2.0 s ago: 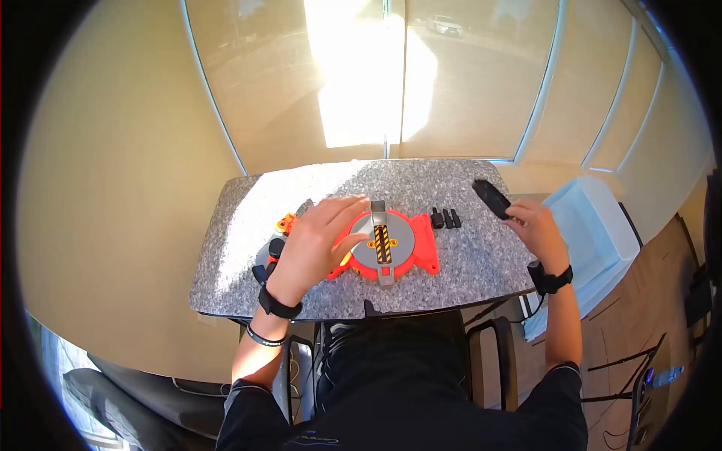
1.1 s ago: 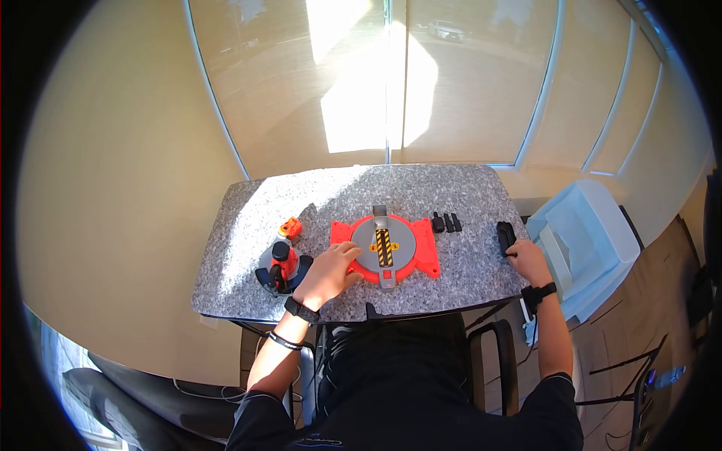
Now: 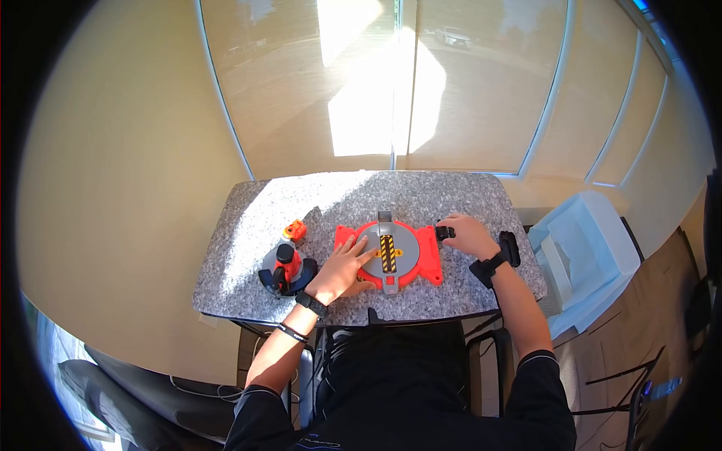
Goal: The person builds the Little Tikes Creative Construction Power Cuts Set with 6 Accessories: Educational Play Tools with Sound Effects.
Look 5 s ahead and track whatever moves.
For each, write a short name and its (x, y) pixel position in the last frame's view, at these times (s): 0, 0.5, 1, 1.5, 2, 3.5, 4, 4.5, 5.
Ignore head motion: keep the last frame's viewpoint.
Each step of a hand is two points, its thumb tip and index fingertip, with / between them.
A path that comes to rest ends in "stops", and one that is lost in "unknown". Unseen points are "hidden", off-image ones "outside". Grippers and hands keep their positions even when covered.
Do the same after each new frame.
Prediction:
black screw-in knob: (442, 233) (444, 236) (443, 254) (429, 274) (425, 289) (417, 294) stops
left hand: (370, 284)/(376, 247) (375, 285)/(376, 248) (379, 284)/(373, 248) (376, 282)/(371, 248) (379, 280)/(366, 246) (378, 284)/(381, 262) stops
right hand: (446, 239)/(440, 224) (447, 239)/(442, 230) (439, 259)/(436, 244) (426, 279)/(420, 261) (419, 294)/(415, 277) (411, 300)/(415, 282) (410, 302)/(414, 283) (411, 297)/(413, 280) (412, 294)/(415, 278)

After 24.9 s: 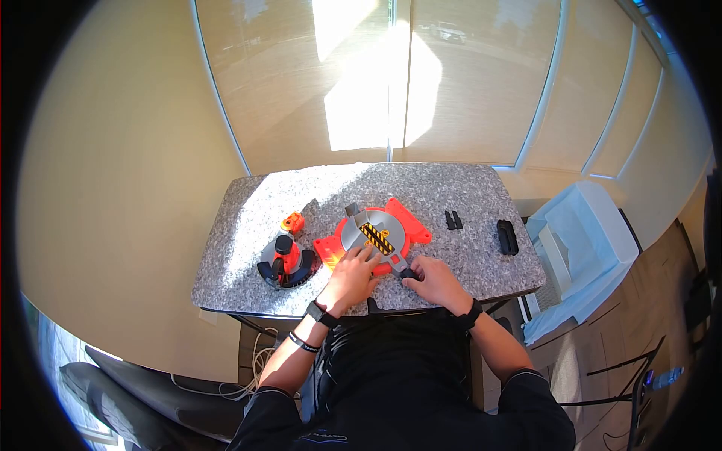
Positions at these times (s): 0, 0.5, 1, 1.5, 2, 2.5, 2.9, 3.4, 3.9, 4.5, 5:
black screw-in knob: (410, 275) (410, 276) (410, 275) (410, 276) (409, 274) (410, 275) (409, 274) (409, 277) (409, 277) (403, 288) (391, 293)
right hand: (405, 280)/(415, 271) (404, 284)/(415, 269) (405, 281)/(415, 268) (406, 280)/(415, 271) (406, 277)/(414, 274) (407, 275)/(412, 271) (405, 274)/(414, 271) (422, 246)/(423, 240) (419, 241)/(413, 225) (426, 247)/(426, 236) (429, 254)/(430, 244)

